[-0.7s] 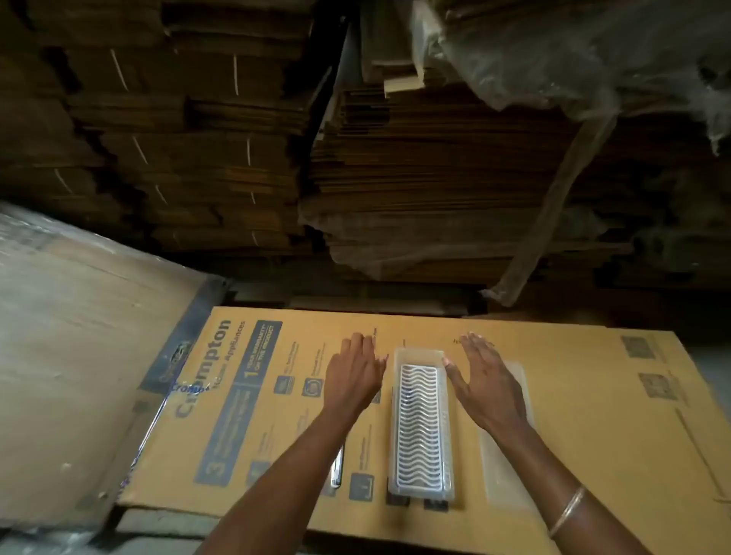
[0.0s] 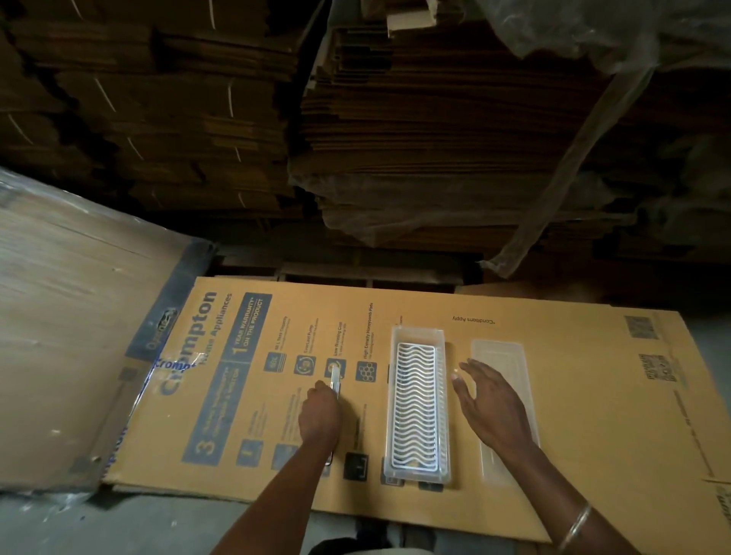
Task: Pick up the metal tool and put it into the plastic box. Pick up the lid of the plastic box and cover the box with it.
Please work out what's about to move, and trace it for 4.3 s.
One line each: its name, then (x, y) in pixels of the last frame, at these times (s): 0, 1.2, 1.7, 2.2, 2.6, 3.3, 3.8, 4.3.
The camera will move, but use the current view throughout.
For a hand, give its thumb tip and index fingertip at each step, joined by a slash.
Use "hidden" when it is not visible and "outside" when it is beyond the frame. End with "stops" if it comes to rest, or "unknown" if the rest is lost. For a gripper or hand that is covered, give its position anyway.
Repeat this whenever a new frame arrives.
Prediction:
metal utility knife: (332, 410) (371, 338) (395, 356) (420, 397) (418, 403) (415, 414) stops
translucent plastic lid: (505, 410) (505, 410) (505, 410) (505, 410) (505, 410) (497, 397) (420, 402) (418, 403)
left hand: (330, 397)/(326, 395) (370, 336)/(366, 307) (394, 347)/(407, 348) (417, 400)/(412, 383) (407, 385)/(412, 377) (408, 373)/(416, 357) (367, 406)/(374, 401) (395, 471)/(386, 429)
right hand: (456, 378)/(461, 365) (451, 351)/(451, 342) (464, 374)/(473, 367) (500, 410)/(511, 407) (485, 433)/(513, 411) (463, 416)/(513, 381) (388, 424)/(430, 375) (382, 424)/(425, 375)

